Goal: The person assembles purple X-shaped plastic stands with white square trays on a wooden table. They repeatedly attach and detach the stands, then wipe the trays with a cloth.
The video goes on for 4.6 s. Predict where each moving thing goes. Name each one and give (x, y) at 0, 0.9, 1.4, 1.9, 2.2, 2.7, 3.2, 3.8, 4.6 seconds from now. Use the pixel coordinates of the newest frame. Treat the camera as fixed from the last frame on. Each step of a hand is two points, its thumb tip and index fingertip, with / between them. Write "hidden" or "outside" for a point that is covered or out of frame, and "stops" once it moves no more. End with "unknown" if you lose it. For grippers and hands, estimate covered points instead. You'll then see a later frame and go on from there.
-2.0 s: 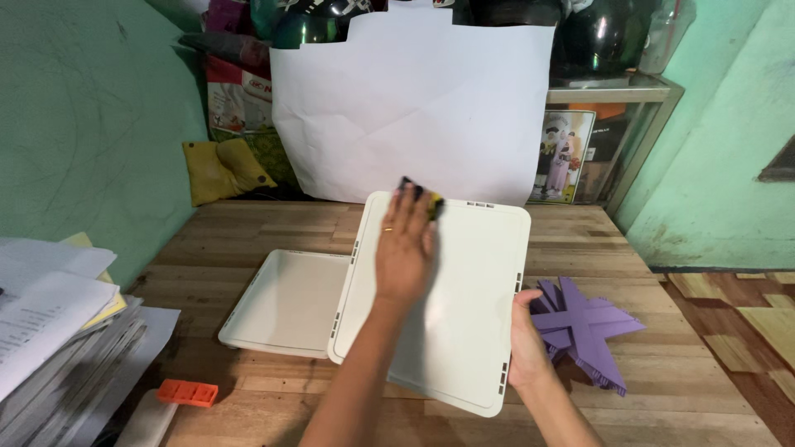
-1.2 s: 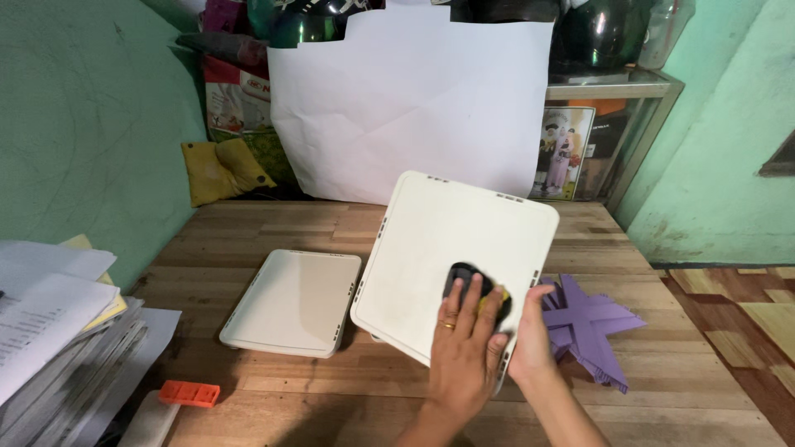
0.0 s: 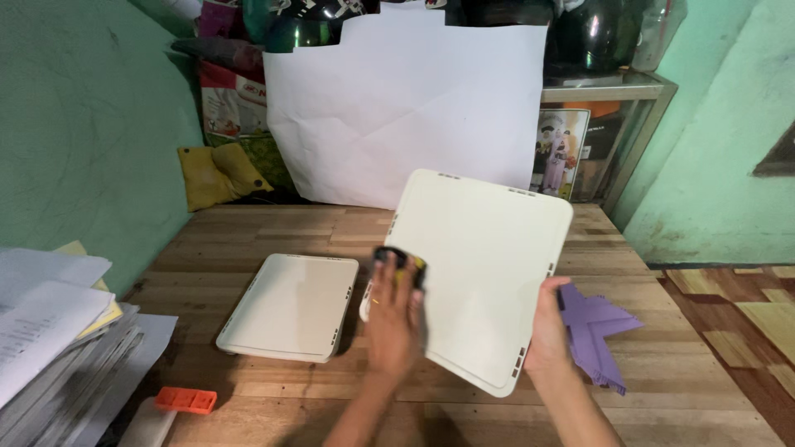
white square plastic tray: (470, 278) (456, 237) (455, 276) (440, 286) (441, 289) (433, 291) (463, 279) (455, 271) (440, 293)
black and yellow cloth: (399, 268) (445, 299) (350, 305) (378, 239) (401, 233) (494, 259) (405, 242) (488, 291) (390, 234)
left hand: (417, 284)/(409, 256) (452, 325)/(453, 290) (357, 288)/(349, 276) (410, 245)/(387, 220) (433, 238)/(418, 212) (532, 288)/(528, 251) (423, 258)/(411, 228) (516, 332)/(520, 292) (407, 251)/(394, 226)
right hand: (564, 274)/(513, 262) (499, 285)/(474, 256) (547, 278)/(502, 273) (533, 280)/(489, 274) (530, 280)/(487, 273) (535, 287)/(497, 279) (557, 273)/(506, 262) (545, 282)/(502, 279) (529, 283)/(487, 273)

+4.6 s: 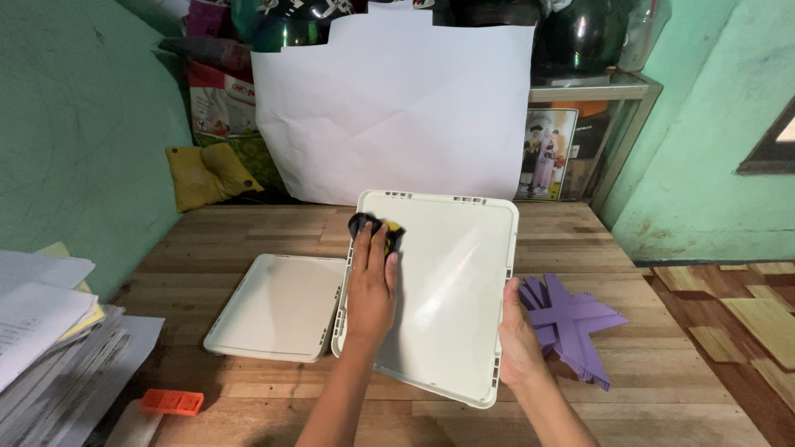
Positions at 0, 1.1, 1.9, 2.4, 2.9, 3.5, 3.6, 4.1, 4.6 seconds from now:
white square plastic tray: (427, 293) (457, 267) (408, 313) (458, 277) (443, 284) (412, 273) (412, 272) (417, 275) (415, 287)
black and yellow cloth: (376, 235) (484, 321) (453, 241) (389, 262) (359, 317) (357, 314) (359, 310) (360, 307) (323, 335)
left hand: (393, 251)/(381, 226) (502, 363)/(511, 329) (473, 267)/(481, 240) (398, 282)/(394, 259) (362, 311)/(349, 295) (356, 314)/(347, 297) (360, 313)/(351, 295) (362, 304)/(350, 287) (335, 342)/(315, 322)
right hand: (515, 282)/(475, 272) (552, 264)/(509, 257) (498, 291)/(486, 296) (538, 272)/(512, 271) (522, 272)/(494, 269) (464, 325)/(471, 306) (465, 325)/(471, 307) (467, 326)/(472, 309) (468, 329)/(478, 312)

